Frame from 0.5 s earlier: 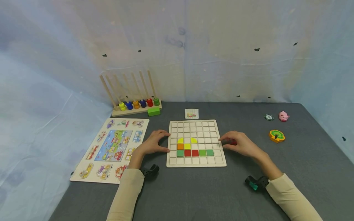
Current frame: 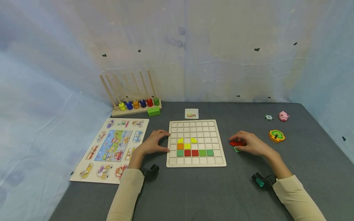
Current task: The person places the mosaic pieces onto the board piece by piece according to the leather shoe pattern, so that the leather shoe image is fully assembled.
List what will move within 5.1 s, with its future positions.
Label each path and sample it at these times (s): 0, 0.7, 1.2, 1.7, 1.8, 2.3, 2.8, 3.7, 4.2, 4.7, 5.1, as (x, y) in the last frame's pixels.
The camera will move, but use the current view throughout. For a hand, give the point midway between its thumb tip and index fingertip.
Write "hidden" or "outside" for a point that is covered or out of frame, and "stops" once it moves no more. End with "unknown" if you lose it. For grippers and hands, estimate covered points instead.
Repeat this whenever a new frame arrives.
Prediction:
red square mosaic tile: (241, 144) (240, 144) (234, 140) (208, 143) (203, 144) (195, 147) (210, 139) (228, 136) stops
green square mosaic tile: (237, 149) (237, 149) (237, 149) (237, 149) (237, 149) (237, 149) (237, 149) (237, 149) (239, 148) (215, 145) (197, 147)
right hand: (231, 144) (237, 144) (231, 140) (206, 144) (202, 146) (195, 149) (209, 142) (231, 143) (236, 148) (212, 146) (195, 148)

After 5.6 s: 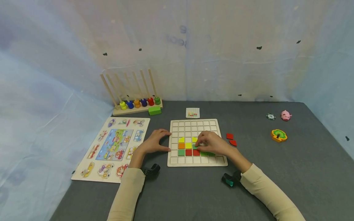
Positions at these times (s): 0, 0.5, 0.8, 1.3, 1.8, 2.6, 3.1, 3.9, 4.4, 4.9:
red square mosaic tile: (230, 136) (230, 136) (230, 136) (230, 136) (225, 134) (202, 145) stops
red rounded mosaic tile: (233, 143) (233, 143) (233, 143) (233, 143) (233, 143) (233, 143) (233, 143) (233, 143) (235, 143) (221, 141)
right hand: (195, 149) (200, 142) (215, 136) (226, 137) (222, 136) (201, 148) (202, 147) (230, 144) (232, 145) (220, 143)

